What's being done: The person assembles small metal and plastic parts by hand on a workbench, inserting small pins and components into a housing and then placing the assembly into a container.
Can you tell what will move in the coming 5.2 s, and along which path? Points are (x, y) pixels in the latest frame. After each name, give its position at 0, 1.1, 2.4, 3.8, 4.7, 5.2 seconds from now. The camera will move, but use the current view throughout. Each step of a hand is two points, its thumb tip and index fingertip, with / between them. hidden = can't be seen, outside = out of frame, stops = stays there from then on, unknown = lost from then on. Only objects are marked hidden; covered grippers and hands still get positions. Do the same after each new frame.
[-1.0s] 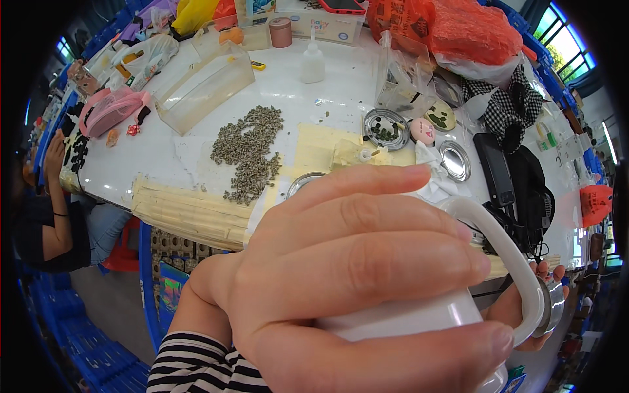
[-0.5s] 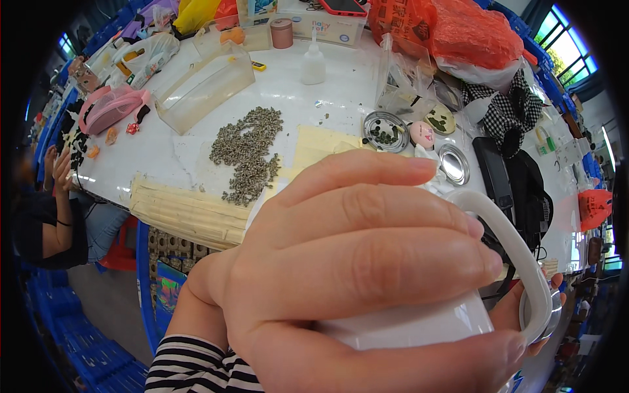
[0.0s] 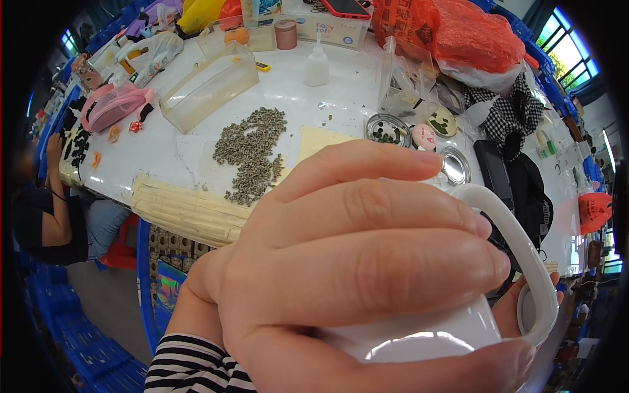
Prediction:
white Hello Kitty mug: hidden hidden (397, 263) (396, 259) (366, 279) (222, 60)
round mirrored mug lid: (536, 309) (527, 306) (434, 268) (428, 257) (406, 294) (195, 13)
right hand: (541, 344)/(560, 291) (535, 349)/(556, 294) (383, 318)/(421, 236) (367, 307)/(450, 208) (351, 343)/(438, 261) outside

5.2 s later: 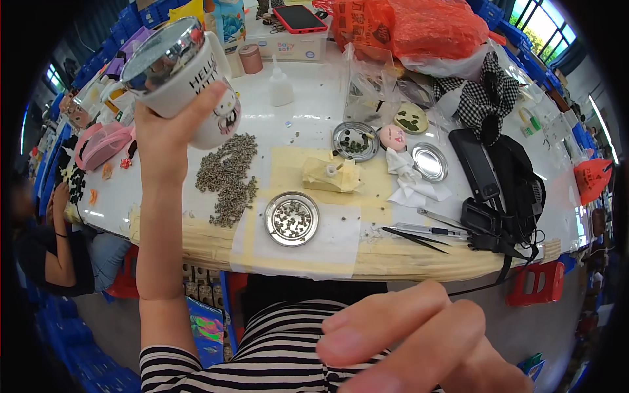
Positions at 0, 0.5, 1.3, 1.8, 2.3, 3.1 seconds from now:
white Hello Kitty mug: (195, 93) (239, 45) (276, 53) (278, 54) (274, 57) (274, 57)
round mirrored mug lid: (163, 54) (226, 10) (271, 25) stops
small red wrapped candy: (126, 163) (126, 163) (126, 163) (126, 163) (135, 165) (149, 169)
left hand: (227, 87)/(200, 57) (259, 39)/(231, 18) (292, 57)/(266, 33) (291, 58)/(262, 36) (134, 138)/(134, 140) (137, 175)/(138, 177)
right hand: outside (533, 386)/outside (420, 374)/(391, 334) (349, 305)/(334, 304) (334, 275)/(331, 261) (338, 291)/(337, 276)

